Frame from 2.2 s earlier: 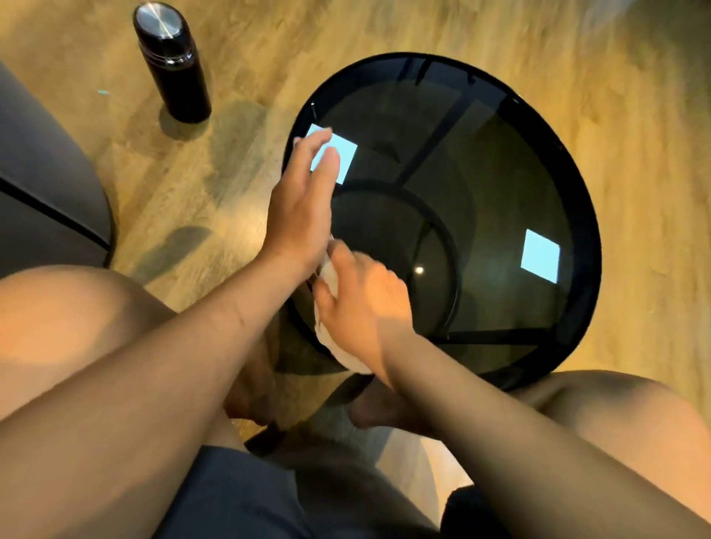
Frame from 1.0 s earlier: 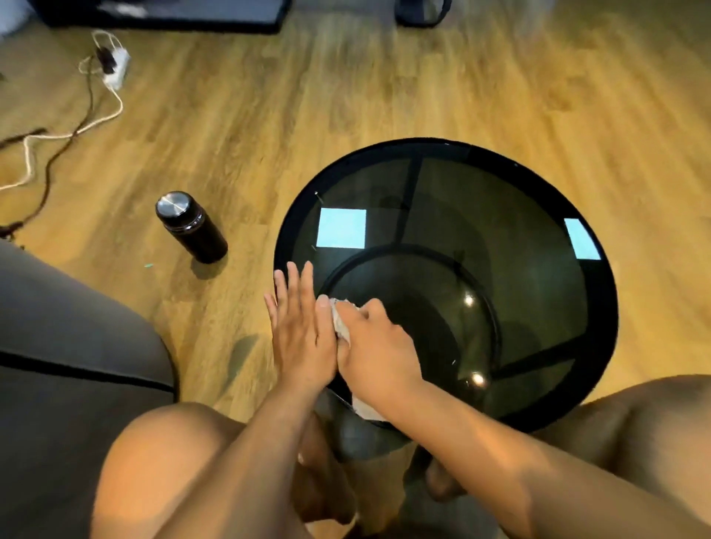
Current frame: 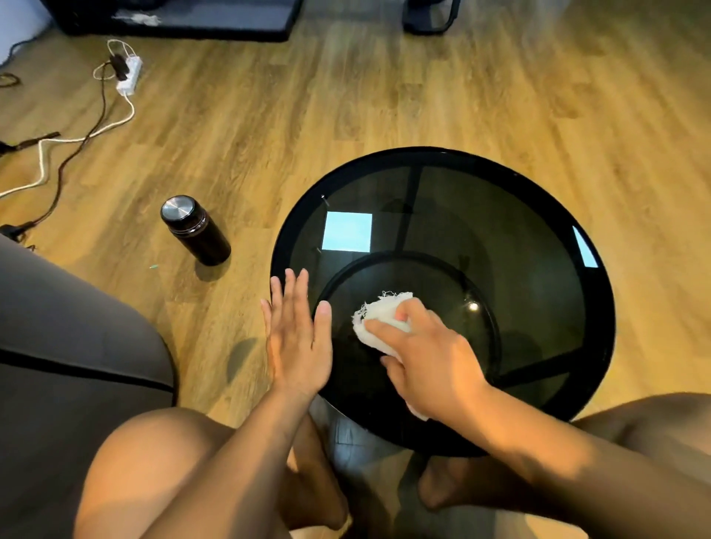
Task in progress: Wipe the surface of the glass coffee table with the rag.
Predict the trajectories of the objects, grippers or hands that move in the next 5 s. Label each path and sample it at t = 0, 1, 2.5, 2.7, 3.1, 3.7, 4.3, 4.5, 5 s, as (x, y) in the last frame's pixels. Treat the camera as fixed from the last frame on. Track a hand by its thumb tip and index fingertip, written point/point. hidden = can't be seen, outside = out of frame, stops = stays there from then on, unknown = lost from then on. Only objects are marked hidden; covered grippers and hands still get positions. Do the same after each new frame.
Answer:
white rag: (389, 328) (481, 210) (348, 296) (315, 206) (305, 236) (414, 355) (358, 165) (360, 191) (427, 375)
left hand: (318, 303)/(302, 271) (322, 303)/(306, 271) (317, 300)/(289, 269) (319, 302)/(292, 270) (321, 303)/(293, 268) (367, 317)/(344, 273) (362, 317)/(340, 278) (362, 315)/(341, 277) (367, 319)/(347, 281)
right hand: (382, 354)/(369, 320) (470, 225)/(473, 200) (354, 309)/(332, 303) (326, 214)/(305, 201) (313, 263)/(288, 248) (434, 362)/(396, 349) (365, 170)/(349, 155) (372, 211)/(354, 195) (449, 392)/(431, 379)

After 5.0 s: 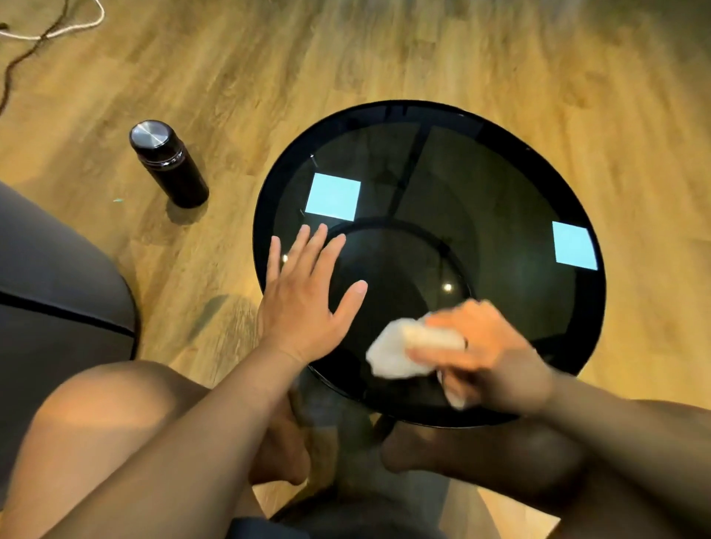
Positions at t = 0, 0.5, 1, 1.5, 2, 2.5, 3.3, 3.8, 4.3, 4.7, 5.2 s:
white rag: (413, 345) (424, 110) (430, 242) (444, 255) (462, 118) (573, 250) (380, 426) (518, 262) (423, 109) (327, 180) (510, 309)
left hand: (359, 278)/(340, 236) (351, 274)/(333, 236) (354, 275)/(336, 237) (360, 278)/(340, 239) (352, 276)/(333, 239) (352, 273)/(333, 237) (354, 281)/(329, 239) (337, 275)/(311, 237) (332, 281)/(314, 234) (318, 272)/(294, 231) (363, 304)/(370, 298)
right hand: (435, 364)/(417, 349) (423, 111)/(414, 101) (435, 265)/(421, 238) (451, 263)/(438, 243) (477, 113)/(474, 101) (570, 267)/(570, 250) (397, 460)/(381, 440) (523, 283)/(523, 247) (410, 124)/(412, 117) (366, 193)/(350, 176) (519, 299)/(508, 272)

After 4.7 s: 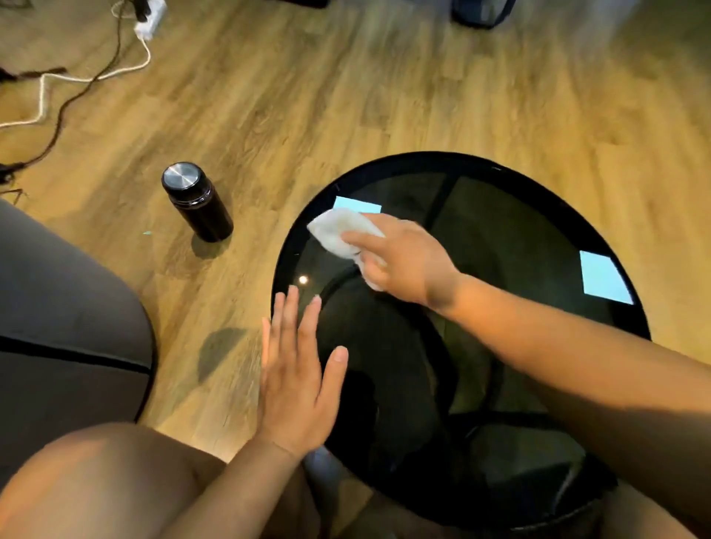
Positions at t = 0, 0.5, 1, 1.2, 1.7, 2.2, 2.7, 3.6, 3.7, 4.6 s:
white rag: (350, 237) (546, 394) outside outside outside (612, 421) (476, 253) outside outside (345, 443)
left hand: (337, 344)/(315, 296) (384, 389)/(392, 379) (423, 517)/(415, 500) (386, 511)/(393, 491) outside/(462, 529) (383, 378)/(361, 329) (371, 373)/(355, 336) (446, 495)/(439, 503) outside (237, 395)/(256, 383)
right hand: (389, 251)/(373, 232) (557, 385)/(543, 351) (497, 538)/(465, 512) outside/(466, 523) (533, 521)/(537, 519) (559, 320)/(600, 366) (474, 209)/(470, 205) (497, 494)/(497, 506) (516, 497)/(510, 510) (327, 451)/(305, 400)

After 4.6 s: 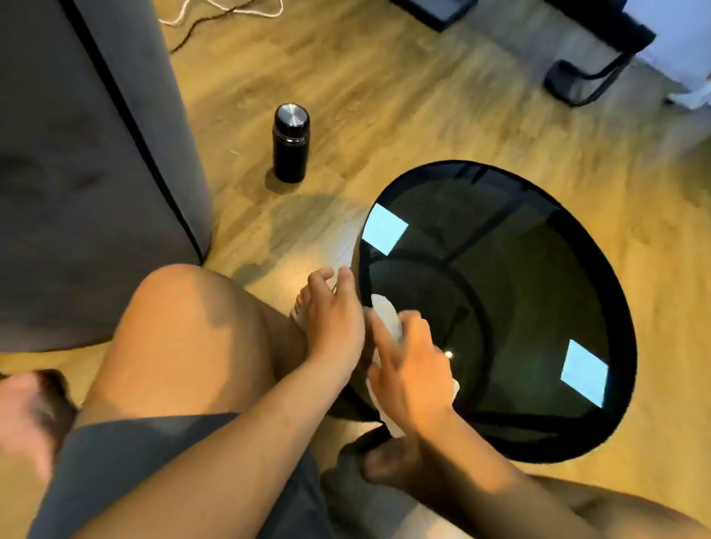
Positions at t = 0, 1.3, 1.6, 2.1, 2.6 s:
white rag: (387, 345) (371, 221) (396, 208) (387, 196) (519, 197)
left hand: (337, 268)/(339, 274) (405, 287)/(351, 262) (410, 292)/(345, 266) (394, 236)/(359, 211) (389, 242)/(362, 211)
right hand: (366, 349)/(371, 300) (336, 262)/(350, 255) (374, 183)/(394, 198) (353, 203)/(367, 218) (521, 164)/(529, 193)

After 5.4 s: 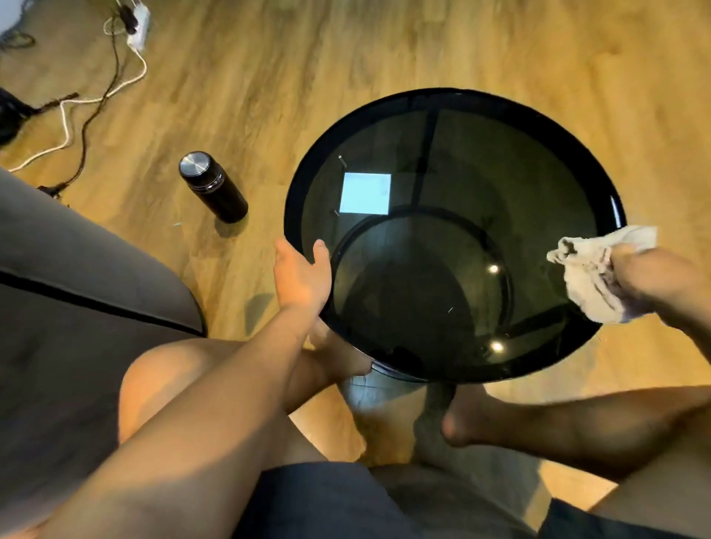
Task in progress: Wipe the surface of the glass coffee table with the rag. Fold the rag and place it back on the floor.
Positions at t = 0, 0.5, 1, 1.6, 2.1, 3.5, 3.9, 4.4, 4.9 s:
white rag: (598, 275) (604, 303) (497, 364) (305, 281) (424, 368) (485, 408) (457, 388) (493, 372) (475, 403)
left hand: (317, 241)/(291, 239) (318, 242)/(284, 236) (306, 234)/(277, 229) (266, 240)/(297, 259) (295, 267)/(313, 278) (442, 396)/(436, 368) (427, 380)/(406, 342) (421, 376)/(398, 379) (412, 371)/(416, 337)
right hand: (610, 264)/(618, 286) (631, 286)/(625, 295) (493, 362)/(474, 341) (308, 290)/(301, 279) (434, 379)/(437, 362) (534, 362)/(501, 341) (553, 341)/(496, 349) (536, 378)/(541, 394) (545, 365)/(538, 372)

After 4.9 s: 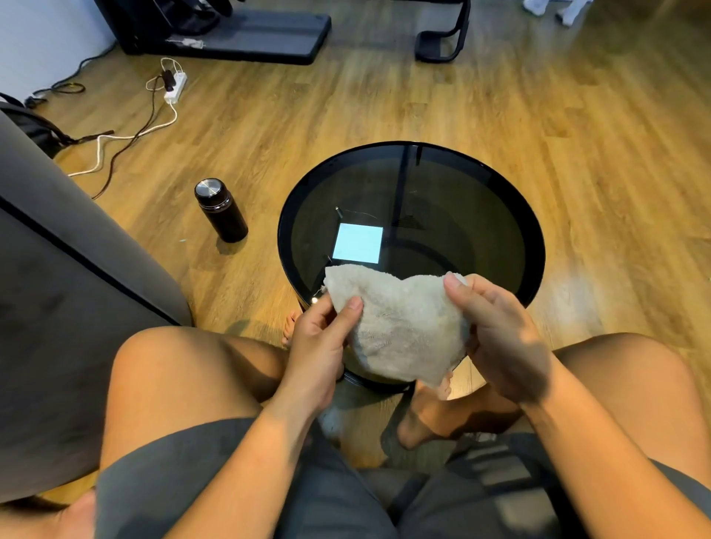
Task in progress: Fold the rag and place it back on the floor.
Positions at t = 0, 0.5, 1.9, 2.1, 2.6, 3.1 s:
white rag: (400, 325) (413, 301) (401, 304) (404, 295) (391, 287) (559, 261)
left hand: (357, 302)/(365, 287) (355, 305)/(357, 309) (369, 341)/(367, 331) (369, 305)/(363, 302) (357, 287)/(334, 289) (522, 272)/(517, 264)
right hand: (438, 283)/(442, 302) (432, 302)/(463, 310) (464, 334)/(448, 321) (452, 293)/(446, 289) (430, 268)/(444, 268) (612, 260)/(604, 248)

